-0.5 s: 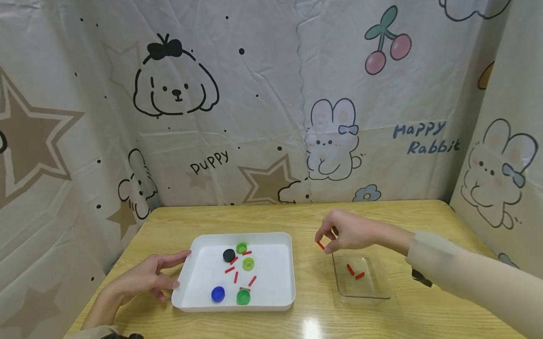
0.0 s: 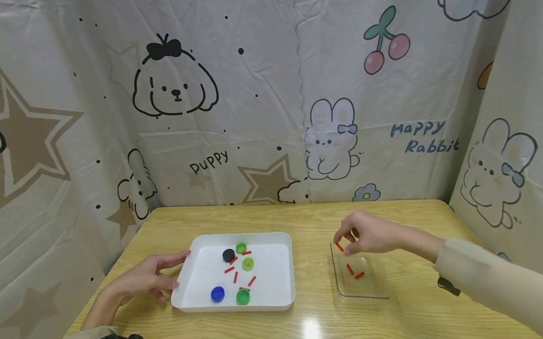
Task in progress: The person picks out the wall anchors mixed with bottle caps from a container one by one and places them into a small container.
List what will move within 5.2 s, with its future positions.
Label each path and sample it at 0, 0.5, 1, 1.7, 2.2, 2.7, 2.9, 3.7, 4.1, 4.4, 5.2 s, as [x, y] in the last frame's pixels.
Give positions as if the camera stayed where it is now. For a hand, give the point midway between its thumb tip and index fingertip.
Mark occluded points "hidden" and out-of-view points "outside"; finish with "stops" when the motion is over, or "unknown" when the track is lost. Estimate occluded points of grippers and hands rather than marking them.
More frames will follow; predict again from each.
red wall anchor: [340, 248] [355, 253] [357, 257] [359, 259] [354, 268] [354, 268] [354, 268] [354, 268] [354, 268] [354, 268] hidden
right hand: [336, 249] [350, 254] [353, 258] [354, 260] [353, 256] [336, 249] [325, 247] [286, 250] [273, 254] [265, 258] [253, 273]

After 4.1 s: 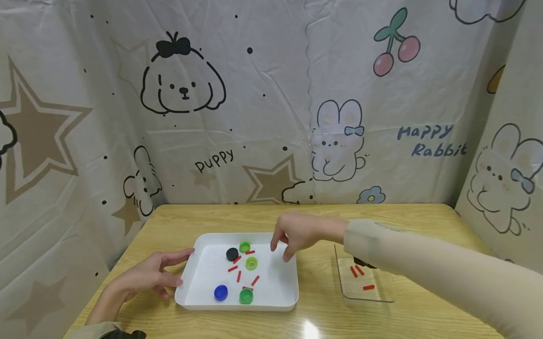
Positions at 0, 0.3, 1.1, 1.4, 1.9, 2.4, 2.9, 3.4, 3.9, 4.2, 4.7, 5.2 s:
red wall anchor: [255, 281] [255, 281] [255, 281] [255, 281] [255, 280] [256, 282] [260, 281] [259, 281] [259, 281] [261, 281] [260, 275] [263, 272]
right hand: [278, 254] [270, 258] [257, 273] [256, 277] [256, 277] [259, 277] [262, 275] [263, 275] [262, 277] [263, 277] [264, 272] [267, 268]

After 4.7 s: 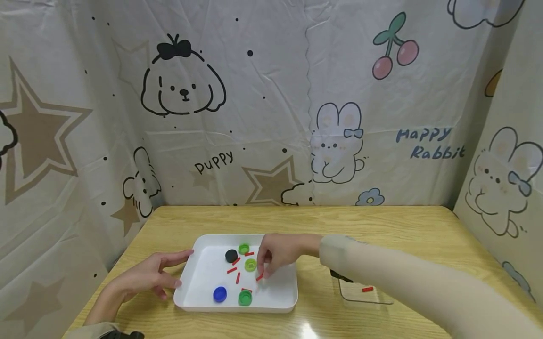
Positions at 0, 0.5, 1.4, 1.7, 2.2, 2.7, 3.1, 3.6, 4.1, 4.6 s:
red wall anchor: [260, 277] [262, 273] [285, 263] [296, 258] [325, 255] [348, 256] [355, 262] [356, 267] [357, 271] [354, 283]
right hand: [263, 273] [266, 270] [287, 260] [299, 257] [326, 254] [349, 256] [356, 261] [358, 266] [358, 270] [354, 267]

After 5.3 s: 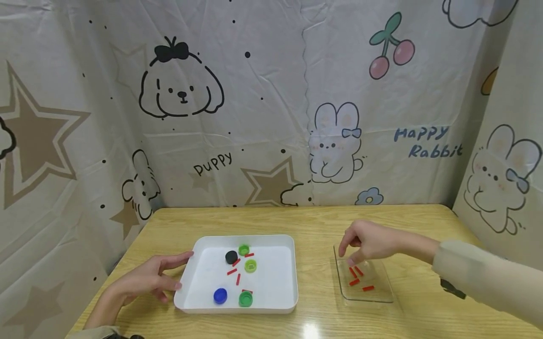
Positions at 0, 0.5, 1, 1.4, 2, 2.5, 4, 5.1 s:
right hand: [341, 259] [320, 258] [295, 260] [279, 265] [263, 275] [254, 283] [248, 290] [251, 286]

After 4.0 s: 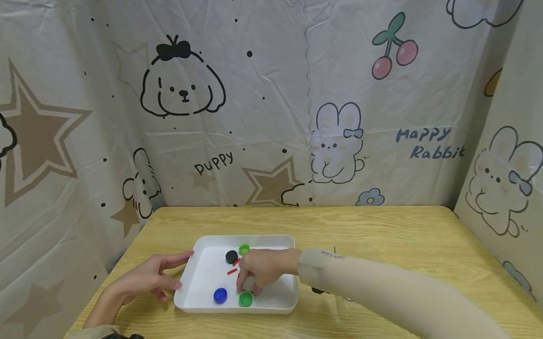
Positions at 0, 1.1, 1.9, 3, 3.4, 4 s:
red wall anchor: hidden [251, 289] [252, 287] [254, 285] [263, 278] [282, 268]
right hand: [248, 290] [251, 286] [251, 286] [253, 283] [262, 276] [282, 267]

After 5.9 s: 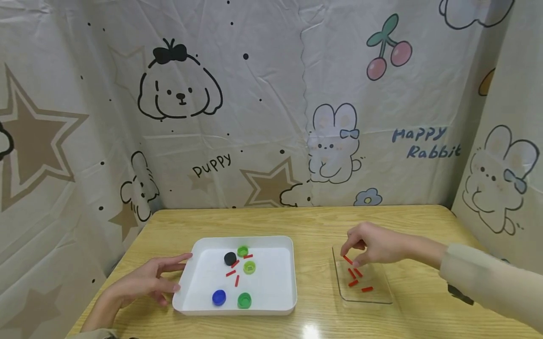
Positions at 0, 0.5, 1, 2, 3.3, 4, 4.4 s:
red wall anchor: [348, 260] [357, 263] [361, 265] [362, 273] [367, 282] stops
right hand: [344, 260] [353, 262] [356, 264] [357, 271] [337, 257] [316, 257] [299, 257]

